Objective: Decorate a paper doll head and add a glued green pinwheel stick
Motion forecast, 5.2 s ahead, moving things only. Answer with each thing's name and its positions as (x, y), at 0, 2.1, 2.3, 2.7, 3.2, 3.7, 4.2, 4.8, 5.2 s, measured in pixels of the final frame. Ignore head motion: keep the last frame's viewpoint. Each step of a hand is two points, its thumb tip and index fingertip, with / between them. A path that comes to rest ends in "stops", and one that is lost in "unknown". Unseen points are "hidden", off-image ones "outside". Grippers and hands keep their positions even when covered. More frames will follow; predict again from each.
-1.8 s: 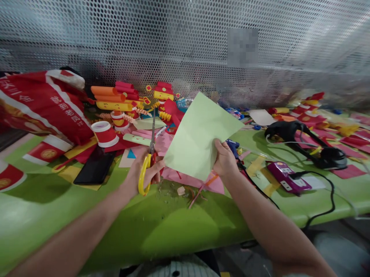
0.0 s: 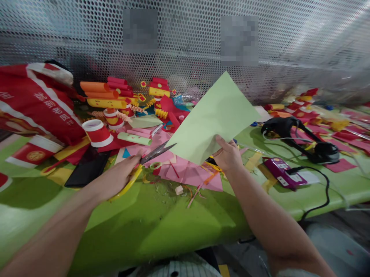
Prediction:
large light green paper sheet: (214, 119) (223, 115) (224, 115) (221, 116) (212, 121) (210, 121) (211, 120) (212, 120) (206, 125)
right hand: (215, 136)/(219, 132) (221, 134)/(226, 132) (221, 134)/(225, 131) (218, 135)/(223, 133) (213, 138)/(216, 134) (212, 138)/(216, 135) (212, 138)/(216, 135) (213, 138)/(216, 135) (209, 141)/(212, 140)

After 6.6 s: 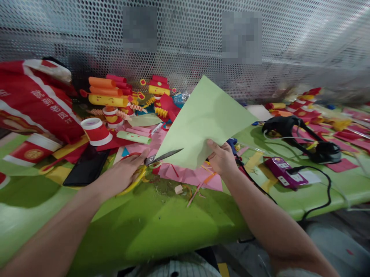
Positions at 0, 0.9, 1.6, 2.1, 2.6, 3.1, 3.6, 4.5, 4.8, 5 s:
scissors with yellow and red handles: (148, 162) (150, 162) (150, 164) (151, 167) (150, 167) (149, 168) (152, 168) (153, 169) (152, 171) (153, 172)
large light green paper sheet: (202, 123) (201, 125) (199, 126) (194, 130) (195, 130) (193, 126) (190, 127) (187, 130) stops
right hand: (208, 141)/(212, 139) (208, 143)/(209, 142) (205, 144)/(206, 140) (202, 146)/(201, 144) (202, 146)/(204, 144) (200, 148)/(201, 139) (195, 150)/(195, 141) (194, 152)/(193, 147) stops

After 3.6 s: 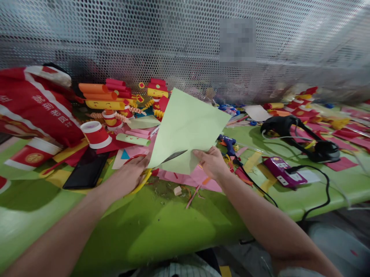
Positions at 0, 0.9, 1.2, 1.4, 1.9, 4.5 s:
scissors with yellow and red handles: (151, 170) (152, 171) (152, 173) (152, 174) (151, 179) (150, 185)
large light green paper sheet: (187, 129) (185, 132) (185, 131) (185, 130) (181, 134) (178, 135)
left hand: (140, 171)/(150, 166) (141, 173)/(150, 169) (140, 172)/(152, 167) (140, 172)/(154, 166) (146, 172)/(152, 172) (142, 175)/(147, 180)
right hand: (193, 152)/(193, 142) (192, 154)/(191, 148) (193, 152)/(191, 149) (191, 154)/(190, 149) (188, 157)/(187, 152) (185, 161)/(185, 153)

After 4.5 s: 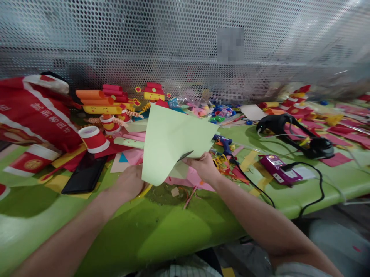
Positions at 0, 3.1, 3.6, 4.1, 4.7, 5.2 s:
scissors with yellow and red handles: (148, 187) (165, 168) (165, 165) (165, 162) (167, 160) (167, 160)
large light green paper sheet: (173, 138) (166, 140) (166, 139) (166, 142) (176, 140) (177, 139)
left hand: (140, 178)/(145, 182) (156, 167)/(160, 166) unknown
right hand: (181, 162)/(181, 154) (188, 154)/(191, 162) (188, 154)/(194, 164) (187, 154)/(194, 163) (186, 156)/(194, 165) (186, 156)/(190, 165)

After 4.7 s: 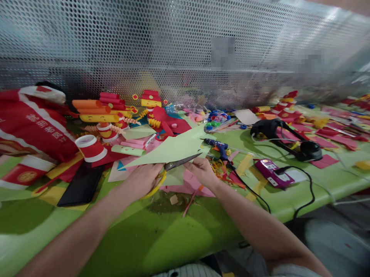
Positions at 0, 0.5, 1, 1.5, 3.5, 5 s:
scissors with yellow and red handles: (166, 168) (166, 168) (164, 162) (142, 154) (125, 189) hidden
large light green paper sheet: (175, 148) (175, 148) (192, 138) stops
light green paper triangle: hidden hidden (175, 174) (187, 155) (155, 155) (148, 162)
left hand: (154, 176)/(161, 173) (154, 176)/(161, 172) (151, 171)/(162, 155) (141, 160)/(138, 149) (164, 168)/(159, 180) (163, 175)/(157, 185)
right hand: (184, 164)/(192, 173) (184, 164)/(189, 172) (183, 164)/(185, 171) (210, 140)/(212, 143) (179, 156)/(177, 153) (164, 184)/(161, 179)

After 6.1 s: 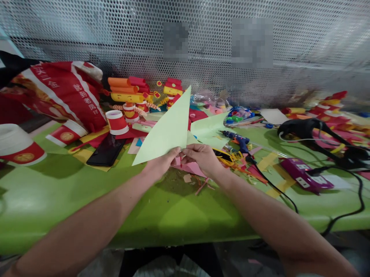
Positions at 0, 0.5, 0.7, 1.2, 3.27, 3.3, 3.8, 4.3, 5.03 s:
light green paper triangle: (169, 133) (169, 134) (169, 134) (170, 133) (170, 134) (170, 134) (174, 130) (174, 130) (177, 135)
left hand: (180, 147)/(175, 165) (179, 147)/(174, 167) (181, 148)/(175, 167) (179, 149)/(176, 165) (183, 148)/(179, 166) (183, 148)/(179, 166) (184, 152)/(183, 164) (184, 153)/(181, 163) unknown
right hand: (181, 151)/(181, 153) (182, 150)/(182, 153) (182, 151)/(182, 153) (182, 151)/(183, 153) (184, 149)/(187, 153) (184, 149)/(187, 153) (185, 150)/(186, 149) (185, 149)/(189, 152) (185, 150)/(192, 154)

